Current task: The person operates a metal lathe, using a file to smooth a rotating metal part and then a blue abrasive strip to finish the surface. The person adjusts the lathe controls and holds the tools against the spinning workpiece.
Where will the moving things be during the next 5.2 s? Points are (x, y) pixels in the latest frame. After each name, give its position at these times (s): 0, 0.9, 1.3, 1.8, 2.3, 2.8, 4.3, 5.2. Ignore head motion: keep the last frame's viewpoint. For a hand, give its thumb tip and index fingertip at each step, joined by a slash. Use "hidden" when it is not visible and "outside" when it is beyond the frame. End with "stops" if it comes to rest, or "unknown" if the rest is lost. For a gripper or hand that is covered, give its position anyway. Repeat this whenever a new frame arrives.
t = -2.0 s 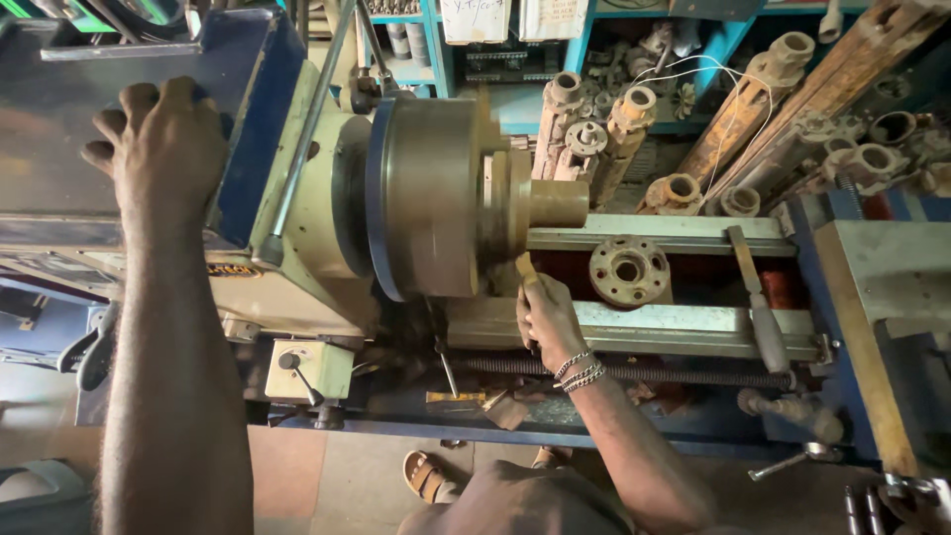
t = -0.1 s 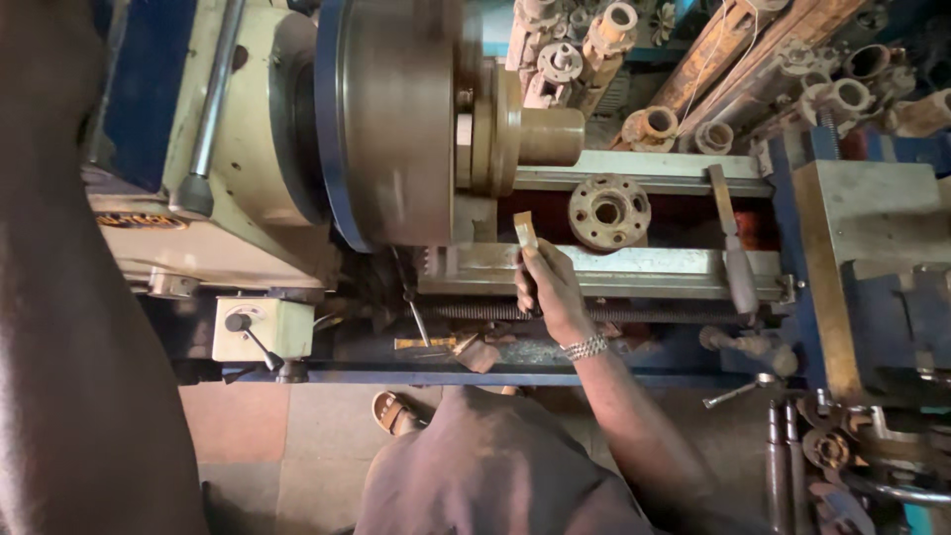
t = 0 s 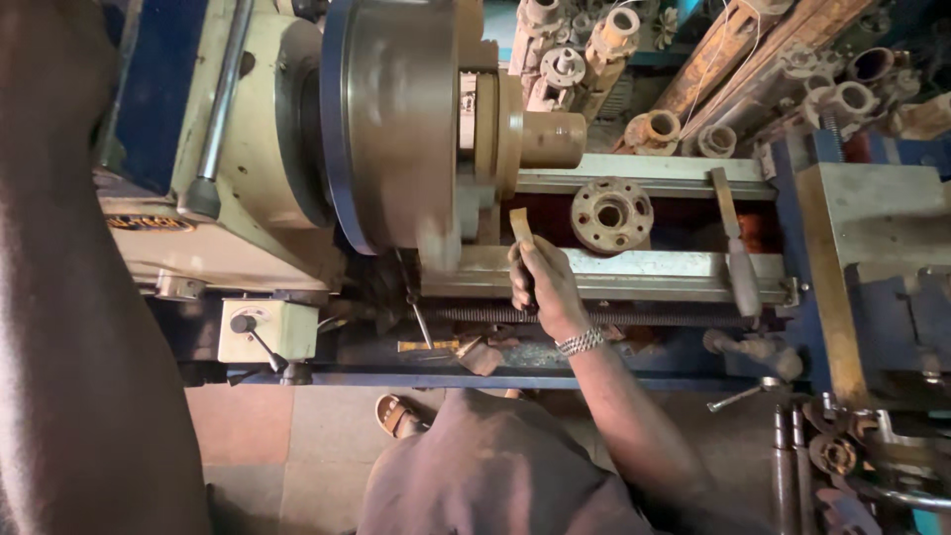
small flat metal file: (526, 256) (524, 236) (515, 213) (523, 211) (527, 220) (529, 232) (515, 237) (514, 236)
left hand: (68, 15)/(65, 5) (72, 4)/outside (78, 3)/outside outside (81, 1)/outside (116, 3)/outside outside outside
right hand: (523, 243)/(514, 261) (519, 212)/(516, 229) (513, 208)/(519, 221) (514, 190)/(518, 198) (516, 195)/(517, 205) (522, 210)/(519, 212) (509, 219)/(508, 228) (509, 219)/(507, 231)

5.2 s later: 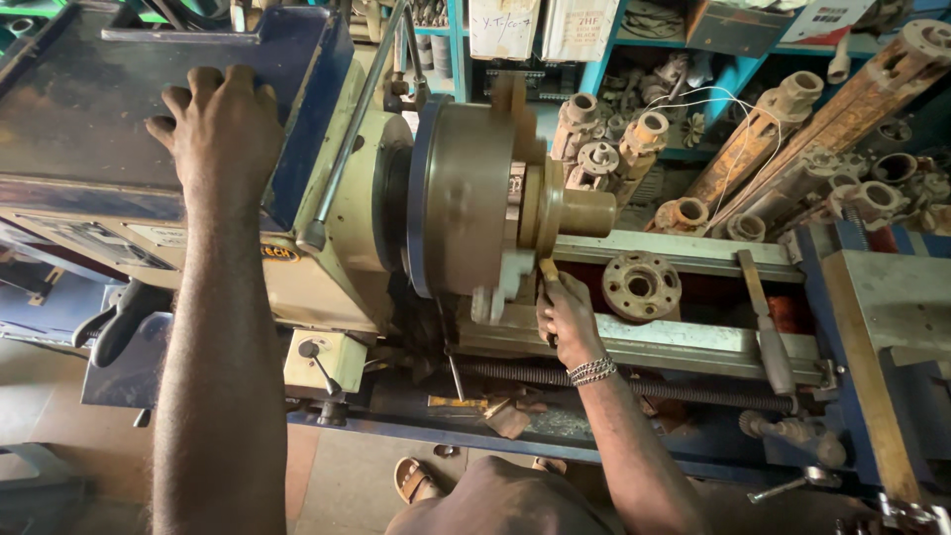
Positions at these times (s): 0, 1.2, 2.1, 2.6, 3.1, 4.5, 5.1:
small flat metal file: (551, 294) (556, 293) (572, 295) (700, 363) (685, 350) stops
left hand: (266, 89)/(245, 86) (265, 93)/(243, 83) (265, 87)/(245, 80) (306, 257)/(222, 229) (342, 357)/(298, 332) (326, 379)/(281, 344) (345, 371)/(308, 348)
right hand: (548, 278)/(545, 289) (550, 282)/(546, 298) (574, 279)/(565, 306) (692, 363)/(693, 352) (696, 353)/(682, 343) (525, 420)/(533, 416) (598, 436)/(600, 442)

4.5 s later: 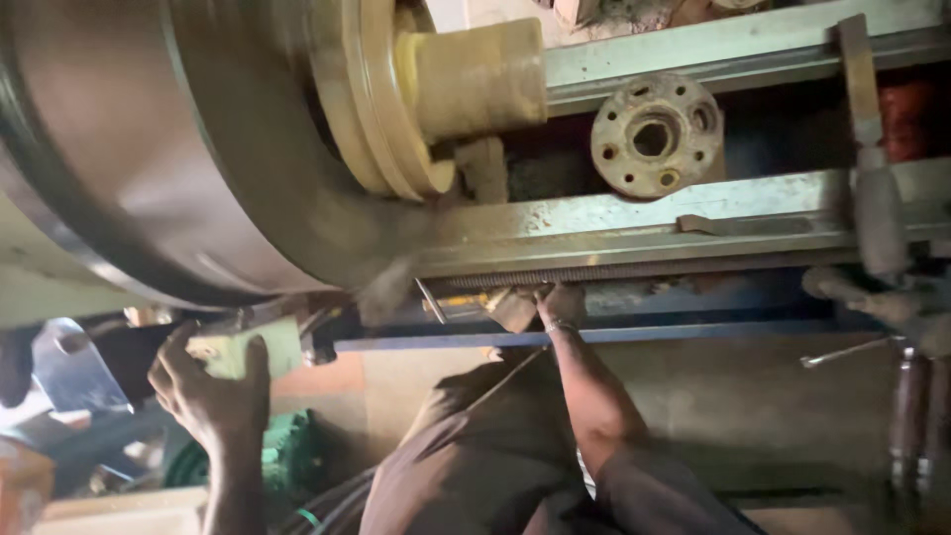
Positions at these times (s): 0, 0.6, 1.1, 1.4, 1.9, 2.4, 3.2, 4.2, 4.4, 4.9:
blue abrasive strip: hidden hidden hidden hidden (720, 307) (759, 306) (607, 335) (513, 136) (506, 134) (509, 124)
left hand: (258, 347)/(186, 329) (284, 325)/(231, 313) (306, 337)/(266, 335) (439, 417)/(431, 408) (551, 406)/(550, 381) (705, 351)/(655, 266) (577, 263)/(584, 232) (520, 317)/(523, 285) (513, 312)/(525, 282) (520, 292)/(539, 271)
right hand: (539, 283)/(548, 276) (610, 313)/(614, 318) (686, 282)/(709, 275) (683, 256)/(707, 241) (712, 305)/(729, 305) (670, 382)/(677, 338) (679, 307)/(601, 209) outside outside outside

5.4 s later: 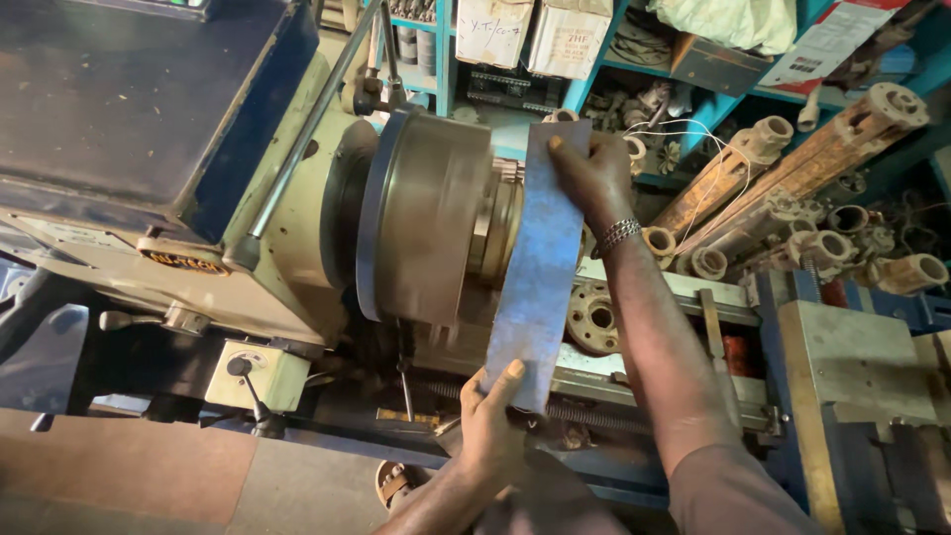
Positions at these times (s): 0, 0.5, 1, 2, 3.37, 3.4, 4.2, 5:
blue abrasive strip: (541, 267) (538, 266) (542, 273) (568, 282) (599, 403) (610, 414) (565, 359) (565, 357)
left hand: (514, 364)/(513, 357) (499, 355)/(508, 357) (497, 365)/(509, 355) (524, 379)/(526, 368) (557, 519)/(547, 432) (563, 521)/(556, 432) (557, 483)/(558, 423) (557, 472)/(559, 413)
right hand: (554, 141)/(561, 155) (553, 140)/(551, 146) (565, 143)/(565, 144) (610, 153)/(613, 139) (591, 303)/(582, 277) (586, 315)/(577, 291) (561, 227)/(551, 202) (558, 226)/(542, 202)

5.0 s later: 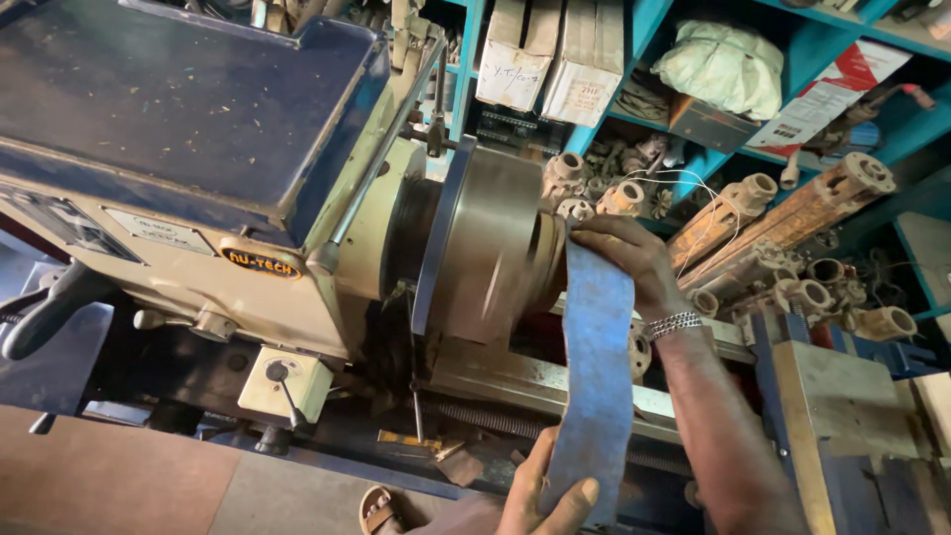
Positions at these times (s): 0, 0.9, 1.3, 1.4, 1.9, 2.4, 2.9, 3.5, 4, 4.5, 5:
left hand: (595, 482)/(592, 428) (603, 487)/(596, 432) (600, 485)/(589, 429) (598, 485)/(584, 428) (593, 478)/(569, 422) (591, 477)/(566, 421) (598, 470)/(596, 418) (595, 475)/(600, 438) stops

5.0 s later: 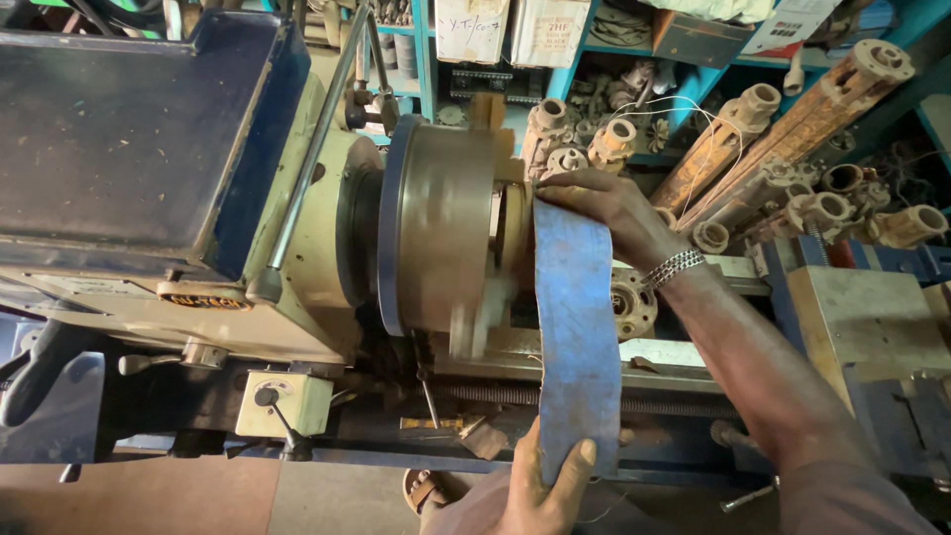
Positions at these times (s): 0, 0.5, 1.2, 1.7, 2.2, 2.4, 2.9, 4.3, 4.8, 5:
blue abrasive strip: (576, 337) (578, 335) (595, 336) (586, 351) (587, 354) (588, 356) (592, 361) (588, 352) (590, 349) (586, 341)
left hand: (590, 443)/(593, 410) (593, 442)/(596, 406) (603, 449)/(601, 409) (599, 461)/(603, 424) (602, 464)/(606, 425) (604, 466)/(609, 427) (613, 474)/(615, 431) (610, 469)/(617, 432) (609, 466)/(618, 431) (609, 460)/(616, 426)
right hand: (564, 218)/(542, 190) (563, 214)/(540, 189) (595, 206)/(578, 186) (563, 219)/(547, 206) (565, 223)/(547, 206) (566, 227)/(546, 206) (563, 235)/(544, 214) (563, 228)/(541, 203) (565, 220)/(541, 197) (562, 221)/(542, 191)

